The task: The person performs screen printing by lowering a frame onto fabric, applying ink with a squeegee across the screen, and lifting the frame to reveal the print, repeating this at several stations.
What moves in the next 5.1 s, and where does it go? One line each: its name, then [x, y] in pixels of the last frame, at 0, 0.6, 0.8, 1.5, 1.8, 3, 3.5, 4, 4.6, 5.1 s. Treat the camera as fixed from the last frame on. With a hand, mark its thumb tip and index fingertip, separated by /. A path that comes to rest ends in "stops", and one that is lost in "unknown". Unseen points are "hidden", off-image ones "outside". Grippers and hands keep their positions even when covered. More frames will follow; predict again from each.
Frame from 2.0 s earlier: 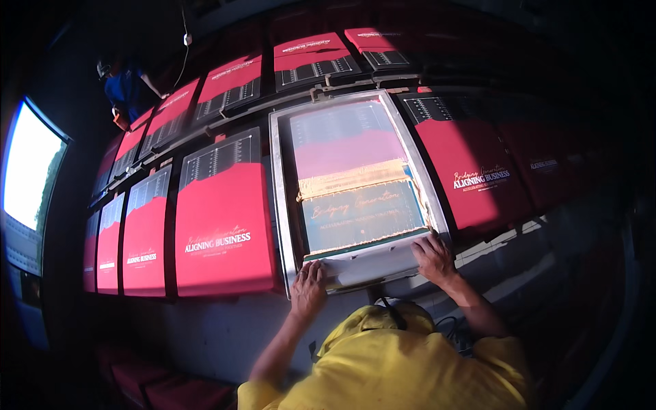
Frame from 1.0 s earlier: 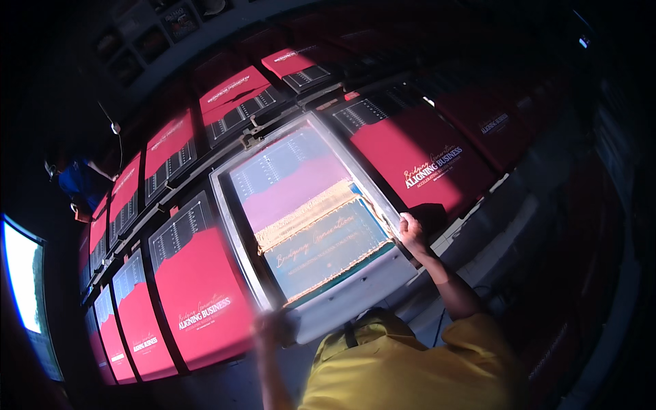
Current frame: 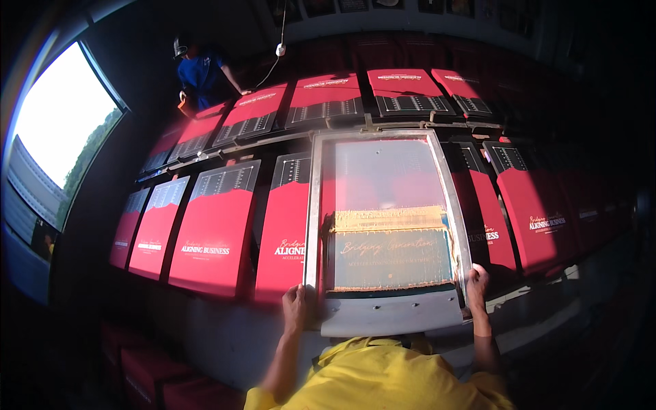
aluminium screen printing frame: [387, 217] [334, 218] [331, 219] [333, 218] [322, 220] [321, 220] [321, 221] [323, 223] [316, 223] [316, 223]
metal squeegee with green blade: [392, 312] [335, 300] [329, 300] [329, 301] [315, 303] [323, 236] [325, 232] [320, 251] [315, 291] [315, 297]
left hand: [300, 285]/[306, 290] [254, 272]/[258, 283] [250, 272]/[257, 278] [254, 273]/[256, 276] [248, 286]/[251, 287] [317, 322]/[323, 332] [317, 324]/[317, 332] [319, 321]/[319, 328] [271, 297]/[276, 288] [268, 299]/[275, 288]
right hand: [472, 270]/[471, 266] [420, 263]/[420, 260] [416, 265]/[418, 261] [412, 268]/[415, 263] [376, 289]/[383, 272] [342, 242]/[335, 234] [344, 240]/[339, 229] [342, 259]/[347, 250] [362, 293]/[351, 279] [369, 304]/[366, 294]

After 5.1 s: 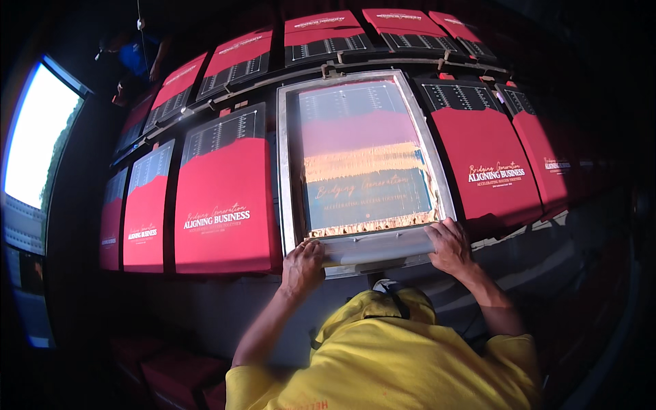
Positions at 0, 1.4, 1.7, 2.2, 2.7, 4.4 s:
aluminium screen printing frame: [362, 161] [362, 161] [362, 161] [357, 159] [354, 157] [232, 186]
metal squeegee with green blade: [374, 248] [375, 253] [375, 253] [370, 255] [367, 258] [241, 268]
left hand: [314, 262]/[321, 246] [321, 271]/[323, 253] [333, 282]/[327, 252] [280, 245]/[280, 243] [275, 242]/[277, 244] [179, 249]/[183, 251]
right hand: [433, 245]/[432, 235] [415, 269]/[422, 240] [409, 265]/[421, 237] [446, 205]/[447, 198] [444, 214]/[447, 211] [316, 227]/[323, 227]

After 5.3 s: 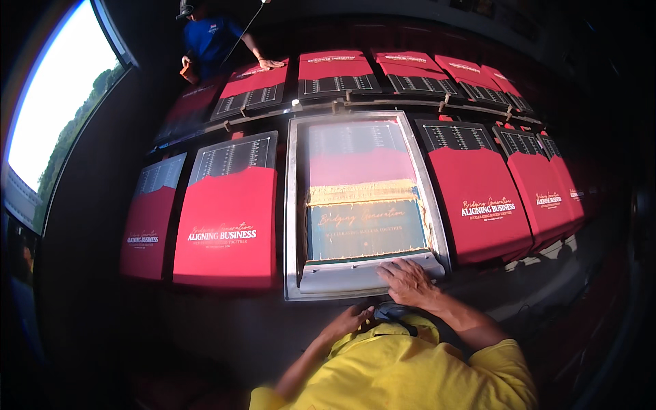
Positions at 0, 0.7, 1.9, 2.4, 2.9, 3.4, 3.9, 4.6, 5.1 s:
metal squeegee with green blade: [369, 276] [362, 212] [363, 242] [363, 258] [367, 275] [359, 215] [364, 256] [369, 277] [364, 282]
left hand: [374, 307]/[375, 314] [371, 298]/[379, 307] [369, 299]/[374, 308] [309, 269]/[315, 258] [308, 286]/[318, 272] [307, 225]/[313, 215] [305, 268]/[312, 255] [317, 302]/[323, 278] [278, 260]/[279, 261]
right hand: [392, 287]/[379, 269] [379, 216]/[374, 206] [384, 248]/[385, 237] [413, 256]/[412, 245] [417, 277]/[417, 267] [407, 218]/[405, 210] [417, 255]/[413, 244] [400, 292]/[411, 266] [439, 240]/[441, 236]

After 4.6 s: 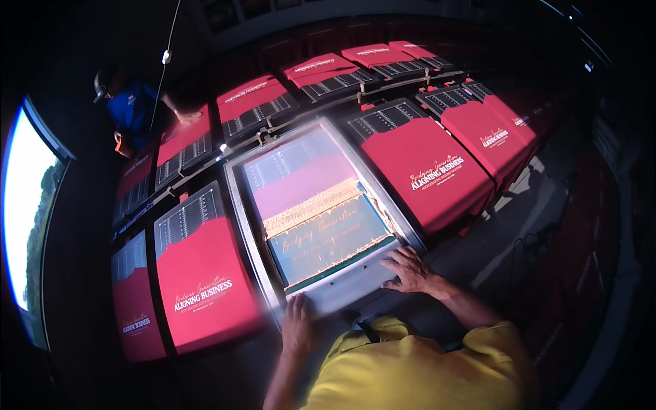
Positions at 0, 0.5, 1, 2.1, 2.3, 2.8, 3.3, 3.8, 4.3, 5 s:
aluminium screen printing frame: [312, 206] [312, 208] [311, 209] [211, 259] [212, 259] [215, 258] [188, 270] [202, 266] stops
metal squeegee with green blade: [348, 282] [348, 287] [352, 289] [240, 332] [240, 333] [240, 334] [213, 340] [218, 332] [206, 286] [205, 275]
left hand: [310, 323]/[306, 299] [262, 298]/[264, 299] [257, 297]/[263, 297] [174, 332]/[178, 332] [174, 331]/[177, 331] [179, 332]/[181, 331] [180, 358]/[188, 357] [229, 358]/[244, 359] [235, 351]/[240, 360] [230, 355]/[233, 362]
right hand: [384, 284]/[384, 256] [403, 221]/[404, 216] [409, 216]/[413, 227] [296, 272]/[304, 275] [298, 274]/[306, 274] [293, 278]/[299, 278] [239, 330]/[234, 310] [238, 337]/[225, 329] [223, 287]/[213, 281] [222, 276]/[211, 266]

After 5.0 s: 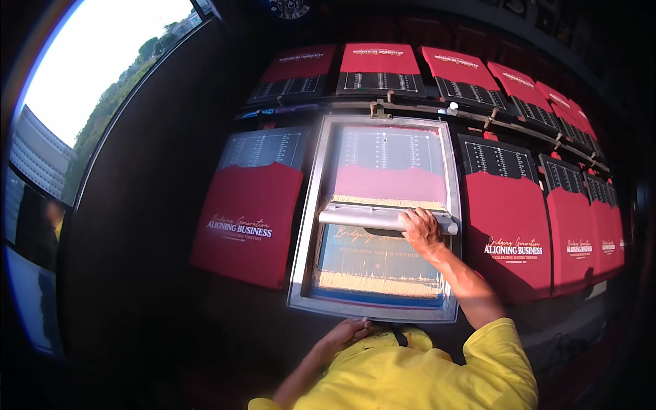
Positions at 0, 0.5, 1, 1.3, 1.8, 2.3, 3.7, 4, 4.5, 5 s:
metal squeegee with green blade: [386, 219] [379, 235] [376, 285] [381, 281] [376, 301] [383, 225] [376, 300] stops
left hand: [367, 317]/[369, 326] [365, 316]/[367, 324] [330, 300]/[338, 277] [326, 277]/[330, 274] [317, 300]/[326, 286] [328, 218]/[330, 215] [294, 275]/[290, 262] [295, 277]/[295, 265] [297, 266]/[296, 262] [300, 265]/[297, 261]
right hand: [405, 231]/[404, 215] [400, 245]/[401, 231] [402, 290]/[400, 281] [435, 288]/[434, 280] [430, 310]/[429, 304] [434, 231]/[436, 219] [469, 279]/[473, 270] [471, 278]/[475, 269] [473, 276]/[477, 267] [476, 274]/[480, 265]

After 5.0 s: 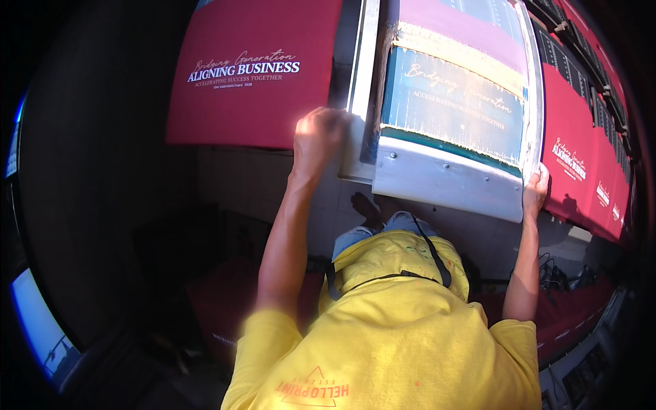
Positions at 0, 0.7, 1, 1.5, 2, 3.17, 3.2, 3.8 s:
aluminium screen printing frame: [456, 64] [461, 59] [463, 53] [333, 26] [237, 35] [206, 40] [207, 38] [209, 45]
metal squeegee with green blade: [449, 176] [445, 177] [449, 177] [339, 170] [261, 151] [239, 130] stops
left hand: [347, 116]/[339, 110] [347, 112]/[339, 112] [350, 110]/[345, 111] [224, 113]/[231, 112] [177, 118]/[183, 117] [187, 103]/[197, 102] stops
right hand: [538, 171]/[540, 162] [529, 168]/[525, 166] [531, 168]/[526, 170] [478, 163]/[469, 172] [387, 124]/[386, 128] unknown

